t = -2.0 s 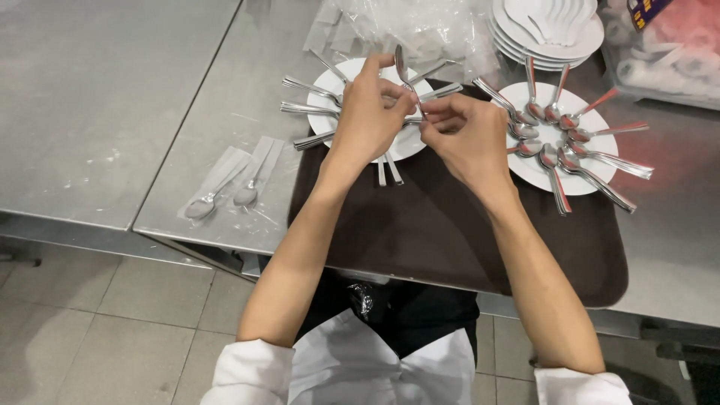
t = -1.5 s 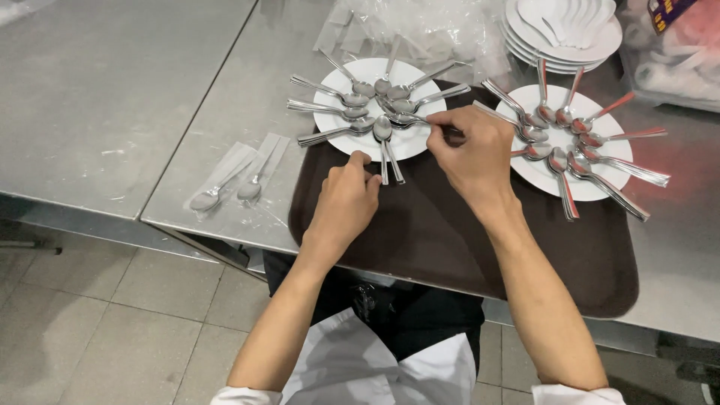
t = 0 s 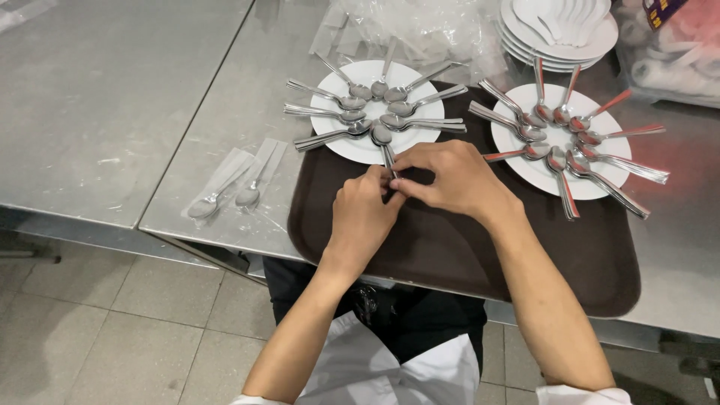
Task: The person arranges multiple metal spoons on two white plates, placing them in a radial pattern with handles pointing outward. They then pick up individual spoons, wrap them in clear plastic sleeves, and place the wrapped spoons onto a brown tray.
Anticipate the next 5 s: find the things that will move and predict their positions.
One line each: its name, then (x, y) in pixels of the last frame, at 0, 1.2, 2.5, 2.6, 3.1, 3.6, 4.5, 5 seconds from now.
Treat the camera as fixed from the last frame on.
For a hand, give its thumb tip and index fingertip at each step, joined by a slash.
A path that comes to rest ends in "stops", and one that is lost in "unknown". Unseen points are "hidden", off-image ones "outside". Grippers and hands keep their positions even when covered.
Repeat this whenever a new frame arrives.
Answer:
left hand: (401, 193)/(389, 181) (392, 192)/(395, 179) (394, 196)/(392, 180) (394, 194)/(391, 178) (403, 194)/(393, 172) (405, 193)/(400, 168) stops
right hand: (397, 181)/(394, 172) (397, 191)/(392, 174) (400, 183)/(401, 163) (407, 183)/(401, 162) (414, 171)/(408, 155) (412, 173)/(407, 154) (438, 147)/(428, 145) (411, 172)/(407, 160)

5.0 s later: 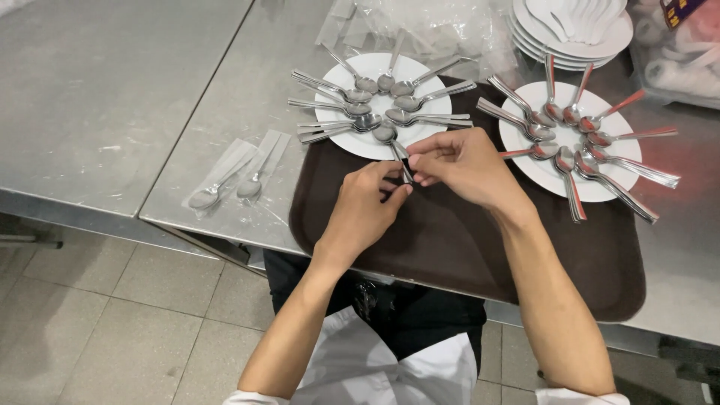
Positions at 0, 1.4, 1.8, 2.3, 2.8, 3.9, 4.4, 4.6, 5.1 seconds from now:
left hand: (409, 188)/(403, 166) (392, 171)/(392, 152) (397, 175)/(396, 155) (397, 175)/(399, 163) (390, 172)/(390, 154) (318, 143)/(303, 118) (316, 141)/(313, 125) (317, 139)/(312, 123) (292, 82)/(278, 73)
right hand: (413, 165)/(410, 154) (410, 173)/(409, 168) (410, 174)/(406, 165) (408, 173)/(404, 168) (405, 168)/(400, 162) (412, 164)/(406, 154) stops

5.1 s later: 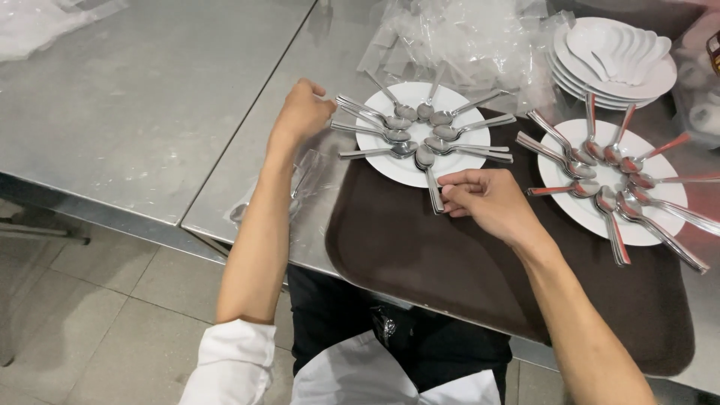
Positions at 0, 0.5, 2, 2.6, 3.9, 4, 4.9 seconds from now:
left hand: (333, 106)/(319, 97) (343, 111)/(331, 102) (345, 105)/(343, 101) (352, 111)/(359, 110) (334, 133)/(344, 120) (333, 130)/(340, 124) (355, 165)/(356, 147)
right hand: (447, 194)/(441, 184) (447, 195)/(440, 182) (445, 194)/(440, 183) (444, 189)/(436, 186) (433, 189)/(434, 175) stops

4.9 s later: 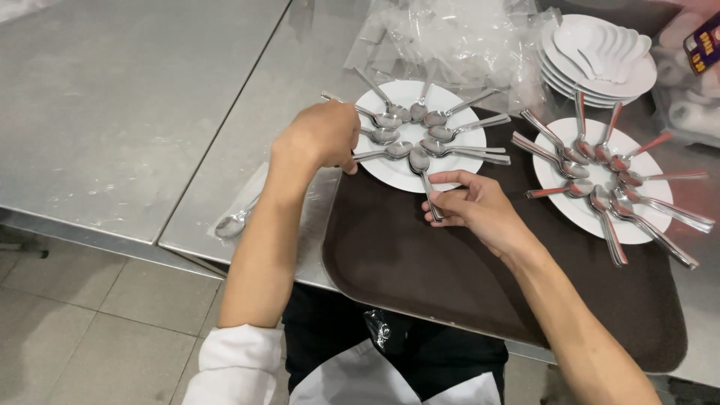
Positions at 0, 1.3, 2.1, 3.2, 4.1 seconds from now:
nested metal spoons: (369, 134) (364, 131) (354, 129) stops
left hand: (347, 172)/(348, 153) (336, 166)/(339, 148) (401, 211)/(432, 187) (409, 208)/(420, 205) (412, 187)/(395, 177)
right hand: (431, 198)/(429, 182) (485, 165)/(479, 145) (485, 174)/(481, 152) (492, 168)/(489, 158) (492, 163)/(491, 154)

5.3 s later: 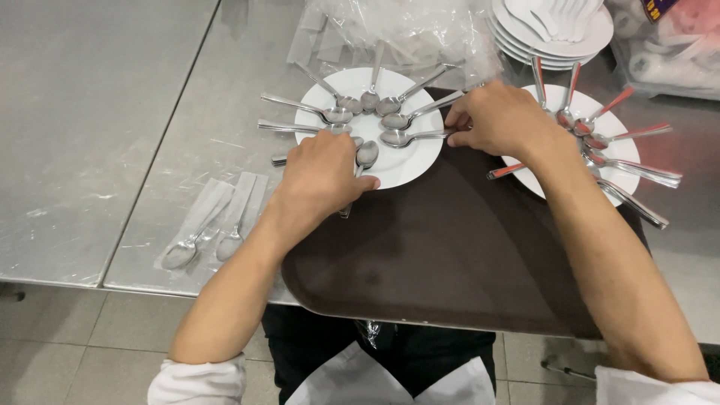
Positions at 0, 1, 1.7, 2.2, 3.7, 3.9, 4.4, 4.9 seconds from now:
nested metal spoons: (359, 171) (363, 182) (363, 182) (363, 182) (377, 172) stops
metal spoon: (419, 135) (431, 145) (431, 143) (428, 140) (417, 136) stops
nested metal spoons: (283, 160) (283, 160) (283, 160) (283, 160) (283, 160) (283, 160) (324, 157) (324, 154)
left hand: (370, 181)/(342, 167) (248, 117)/(229, 148) (212, 196)/(190, 182) (337, 211)/(317, 206) (380, 189)/(340, 197) (291, 169)/(272, 142) (290, 177)/(287, 165) (261, 134)/(249, 109)
right hand: (454, 144)/(454, 129) (446, 161)/(449, 151) (480, 133)/(484, 127) (471, 144)/(476, 139) (461, 139)/(450, 134) (462, 139)/(451, 133) (460, 142)/(451, 135) (464, 122)/(459, 111)

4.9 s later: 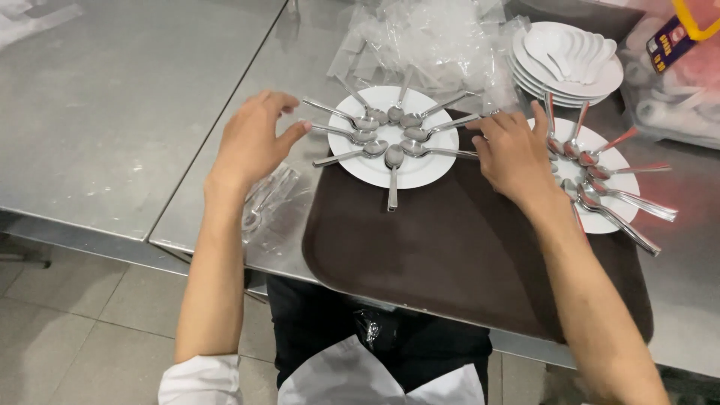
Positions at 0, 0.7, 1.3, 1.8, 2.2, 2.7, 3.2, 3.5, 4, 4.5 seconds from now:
left hand: (304, 126)/(296, 106) (304, 128)/(305, 125) (300, 77)/(314, 65) (301, 107)/(311, 101) (300, 80)/(321, 71) (330, 80)/(333, 89) (325, 66)/(358, 65) (309, 101)/(314, 76) (325, 177)/(315, 172) (333, 182)/(324, 163)
right hand: (478, 139)/(474, 129) (461, 131)/(453, 119) (476, 97)/(454, 86) (458, 105)/(448, 101) (470, 77)/(435, 75) (421, 74)/(408, 89) (431, 70)/(407, 79) (452, 74)/(439, 70) (459, 150)/(459, 144) (466, 156)/(463, 148)

